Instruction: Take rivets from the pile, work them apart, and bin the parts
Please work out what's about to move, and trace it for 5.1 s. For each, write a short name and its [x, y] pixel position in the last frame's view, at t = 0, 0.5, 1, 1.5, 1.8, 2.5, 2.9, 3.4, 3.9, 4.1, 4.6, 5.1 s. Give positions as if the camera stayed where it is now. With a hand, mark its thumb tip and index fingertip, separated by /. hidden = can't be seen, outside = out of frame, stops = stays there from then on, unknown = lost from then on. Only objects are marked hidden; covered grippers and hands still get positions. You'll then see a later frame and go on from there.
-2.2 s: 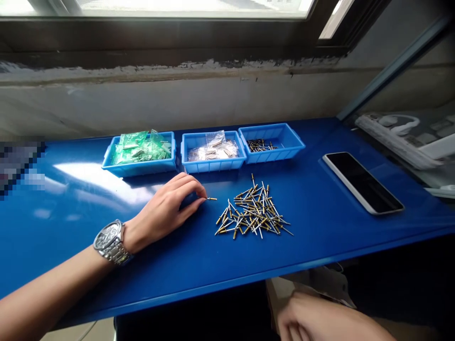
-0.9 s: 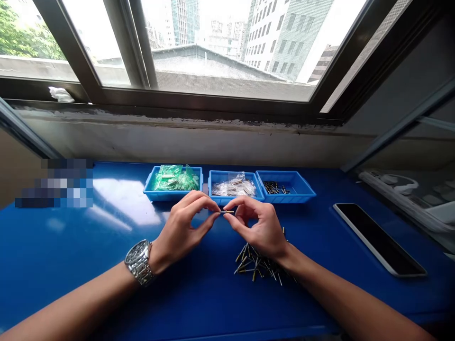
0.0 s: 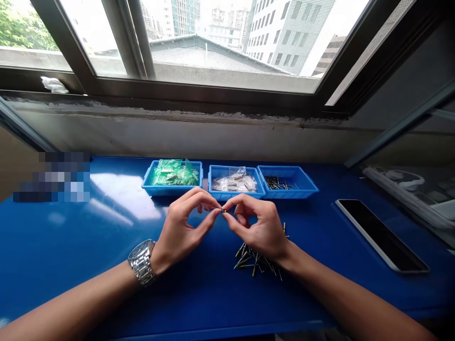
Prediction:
rivet with brass sleeve: [222, 209] [228, 212] [226, 218] [222, 217] [227, 217] hidden hidden hidden hidden hidden hidden hidden
rivet with brass sleeve: hidden hidden hidden hidden hidden hidden hidden hidden [242, 242] [242, 240] [238, 224] [226, 215]
left hand: [220, 210]/[221, 211] [222, 214]/[222, 216] [226, 220]/[226, 221] [221, 216]/[221, 216] [225, 220]/[225, 221] [217, 210]/[221, 207] [221, 214]/[227, 217] [223, 217]/[227, 223] [224, 219]/[229, 223] [223, 218]/[228, 223] [226, 222]/[233, 216] [225, 217]/[225, 215]
right hand: [224, 216]/[224, 212] [227, 218]/[228, 213] [227, 224]/[227, 217] [223, 224]/[223, 218] [228, 223]/[228, 217] [266, 185]/[264, 181] [270, 195]/[270, 195] [251, 244]/[248, 242] [251, 238]/[252, 238] [255, 240]/[257, 242] [251, 225]/[251, 225] [237, 220]/[239, 219]

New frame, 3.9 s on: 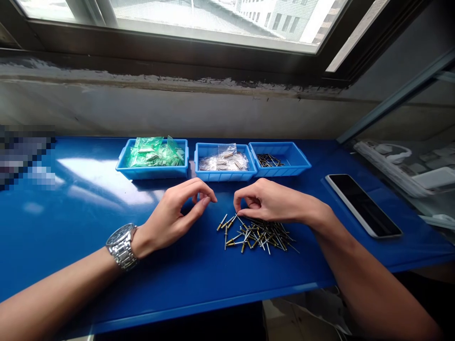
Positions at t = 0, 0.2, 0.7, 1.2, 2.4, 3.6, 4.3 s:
rivet with brass sleeve: [231, 221] [231, 219] [227, 204] [213, 195] [211, 196] [209, 194] [212, 197]
left hand: [210, 199]/[216, 203] [210, 198]/[215, 203] [213, 202]/[221, 195] [211, 197]/[212, 195] stops
right hand: [240, 216]/[241, 217] [244, 218]/[246, 219] [239, 204]/[240, 203] [225, 199]/[227, 198] [218, 200]/[220, 197] stops

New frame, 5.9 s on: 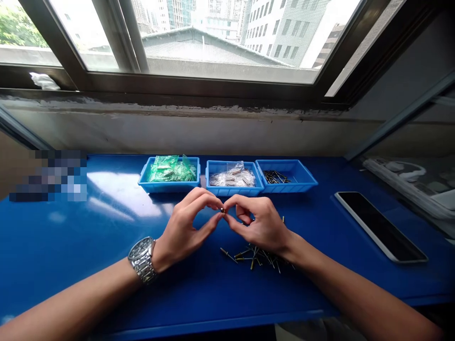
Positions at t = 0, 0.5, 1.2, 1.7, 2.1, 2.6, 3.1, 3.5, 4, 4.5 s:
rivet with brass sleeve: hidden [246, 222] [246, 223] [229, 213] [225, 211] [229, 213] [229, 211] [228, 212] [226, 212] [224, 212]
right hand: [226, 215]/[224, 213] [281, 168]/[283, 170] [249, 224]/[252, 223] [237, 216]/[237, 214] [233, 215]/[233, 211] [231, 218]/[231, 212] stops

